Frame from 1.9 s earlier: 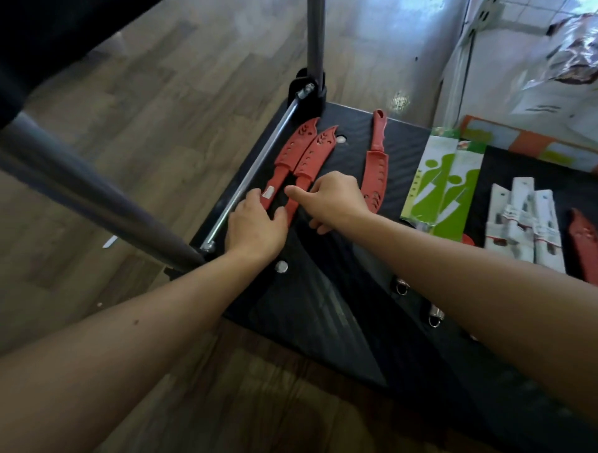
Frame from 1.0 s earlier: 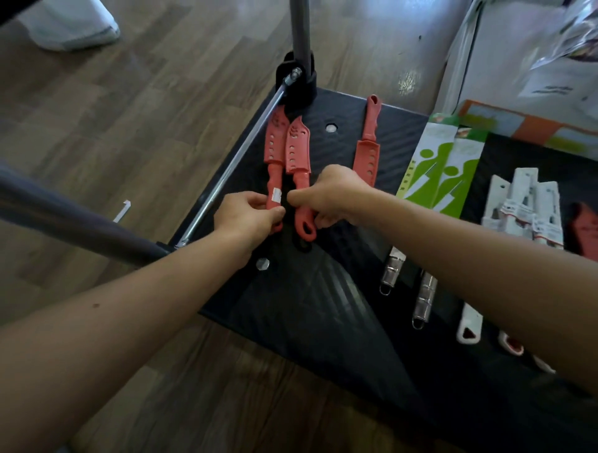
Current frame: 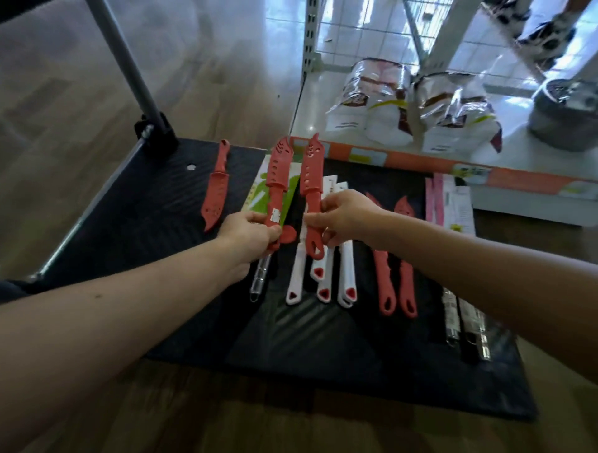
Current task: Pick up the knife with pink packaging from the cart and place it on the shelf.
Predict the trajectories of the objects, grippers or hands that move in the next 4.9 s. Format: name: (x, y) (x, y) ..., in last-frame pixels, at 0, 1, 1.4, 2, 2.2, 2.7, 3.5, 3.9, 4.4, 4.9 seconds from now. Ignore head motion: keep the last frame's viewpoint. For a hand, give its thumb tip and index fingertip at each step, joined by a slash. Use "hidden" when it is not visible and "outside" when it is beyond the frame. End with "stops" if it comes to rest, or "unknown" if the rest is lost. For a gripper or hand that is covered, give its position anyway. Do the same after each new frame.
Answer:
red sheathed knife with white sticker: (277, 191) (389, 226) stops
red sheathed knife: (313, 194) (410, 239) stops
red sheathed knife: (219, 180) (219, 180) (219, 180) (219, 180) (219, 180) (219, 182) (222, 182) (221, 162) (284, 175) (397, 207)
left hand: (281, 227)/(276, 217) (401, 255)/(388, 231) (393, 236)/(374, 209) (290, 214)/(275, 192) (229, 216)/(215, 195) (177, 197)/(163, 176) (166, 185)/(156, 174) (182, 164)/(172, 163) (246, 188)/(235, 178) (346, 202)/(335, 189)
right hand: (301, 215)/(308, 222) (410, 260)/(415, 251) (405, 239)/(403, 221) (319, 207)/(311, 189) (267, 197)/(259, 180) (232, 172)/(208, 154) (230, 165)/(221, 158) (239, 159)/(240, 154) (278, 179)/(282, 190) (388, 225)/(392, 234)

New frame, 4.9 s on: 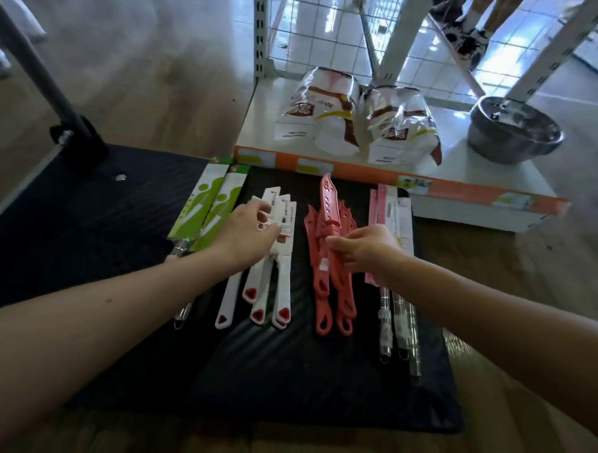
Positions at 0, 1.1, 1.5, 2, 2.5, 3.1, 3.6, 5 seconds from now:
red sheathed knife: (332, 222) (331, 238) stops
knife in pink packaging: (392, 234) (392, 234) (392, 234) (392, 234) (388, 260) (395, 263) (396, 258) hidden
knife in pink packaging, barcode side up: (406, 250) (406, 250) (406, 250) (406, 250) (403, 277) (411, 287) (416, 283) hidden
knife in pink packaging: (376, 229) (376, 229) (376, 229) (376, 229) (376, 229) (372, 246) (366, 263) (366, 263)
left hand: (280, 218)/(271, 203) (378, 257)/(372, 241) (408, 269)/(402, 256) (427, 297)/(399, 275) (415, 315)/(384, 265) (397, 304)/(385, 288) (408, 292)/(388, 286) unknown
right hand: (324, 240)/(329, 249) (387, 253)/(395, 264) (422, 277)/(428, 289) (415, 284)/(420, 293) (401, 298)/(414, 304) (408, 317)/(418, 311) (415, 310)/(417, 310) unknown

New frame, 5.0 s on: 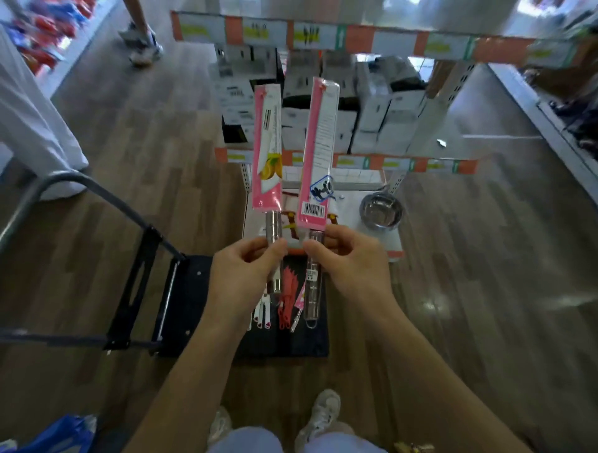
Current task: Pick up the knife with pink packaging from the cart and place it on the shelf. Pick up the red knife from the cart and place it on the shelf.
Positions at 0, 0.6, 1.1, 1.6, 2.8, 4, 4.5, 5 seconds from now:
knife in pink packaging: (269, 192) (217, 90) outside outside outside stops
knife in pink packaging, barcode side up: (316, 205) (261, 91) (249, 7) outside outside outside stops
left hand: (287, 234)/(286, 235) (230, 122)/(231, 124) (220, 15)/(223, 23) outside outside (177, 7)/outside (182, 9)/outside outside
right hand: (302, 238)/(306, 225) (250, 116)/(255, 106) (240, 21)/(245, 18) outside outside (217, 17)/(233, 4) (215, 18)/(229, 1) (229, 12)/outside

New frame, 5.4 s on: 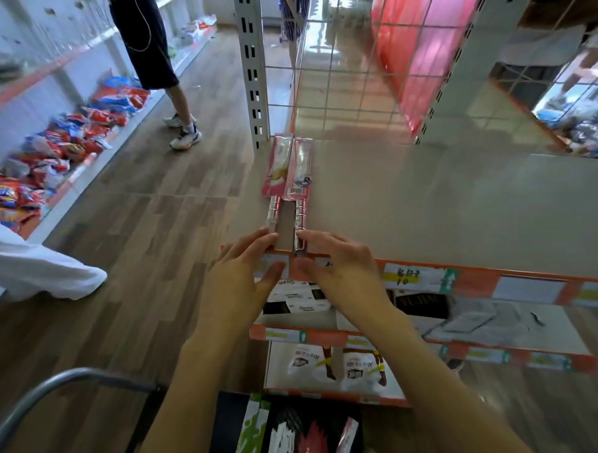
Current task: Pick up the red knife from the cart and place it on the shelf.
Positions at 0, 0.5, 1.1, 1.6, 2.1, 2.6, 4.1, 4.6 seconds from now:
knife in pink packaging: (276, 189) (276, 189) (276, 189) (276, 187) (276, 187) (277, 188) (283, 207) (283, 207)
knife in pink packaging, barcode side up: (299, 191) (305, 187) (303, 186) (300, 189) (299, 188) (300, 188) (308, 221) (308, 221)
left hand: (286, 258)/(277, 233) (284, 261)/(277, 232) (270, 243)/(276, 223) (281, 231)/(279, 221) (279, 233)/(276, 223) (278, 226)/(273, 217) outside outside
right hand: (296, 255)/(293, 225) (299, 244)/(296, 231) (283, 226)/(291, 211) (287, 232)/(287, 219) (285, 231)/(286, 213) (288, 230)/(293, 211) outside outside

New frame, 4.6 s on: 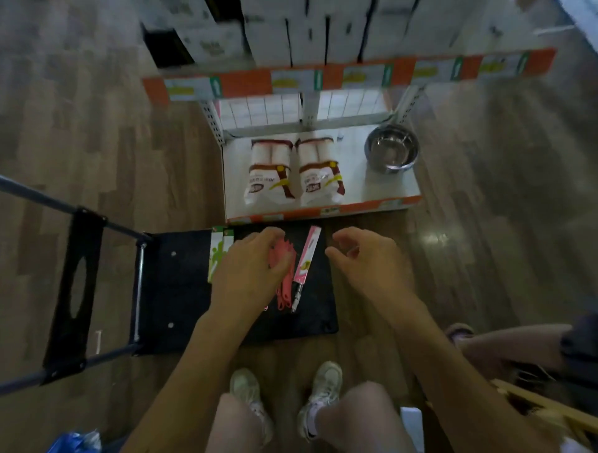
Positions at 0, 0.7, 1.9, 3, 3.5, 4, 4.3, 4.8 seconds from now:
red sheathed knife: (286, 264) (286, 264) (280, 245) (221, 86) outside outside outside outside
knife in pink packaging: (304, 267) (304, 267) (311, 250) (344, 75) outside outside outside outside
left hand: (291, 246)/(285, 225) (287, 286)/(281, 280) (284, 274)/(284, 276) unknown
right hand: (327, 245)/(330, 231) (299, 291)/(307, 287) (296, 280)/(298, 278) (395, 62)/(443, 48) outside outside outside outside

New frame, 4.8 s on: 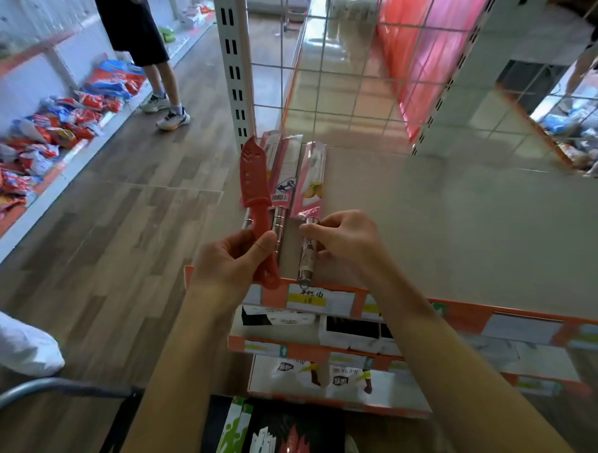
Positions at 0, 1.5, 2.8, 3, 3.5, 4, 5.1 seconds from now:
red sheathed knife: (258, 205) (261, 218) (386, 231) (407, 231) (386, 227) (379, 229) (381, 340)
left hand: (275, 229)/(270, 229) (275, 237)/(272, 235) (381, 250)/(383, 251) (398, 244)/(399, 245) (380, 242)/(379, 235) (375, 244)/(374, 237) (344, 424)/(348, 430)
right hand: (298, 225)/(305, 236) (293, 222)/(304, 234) (363, 206)/(354, 218) (374, 209)/(371, 218) (367, 214)/(365, 226) (362, 218)/(371, 219) (380, 392)/(382, 374)

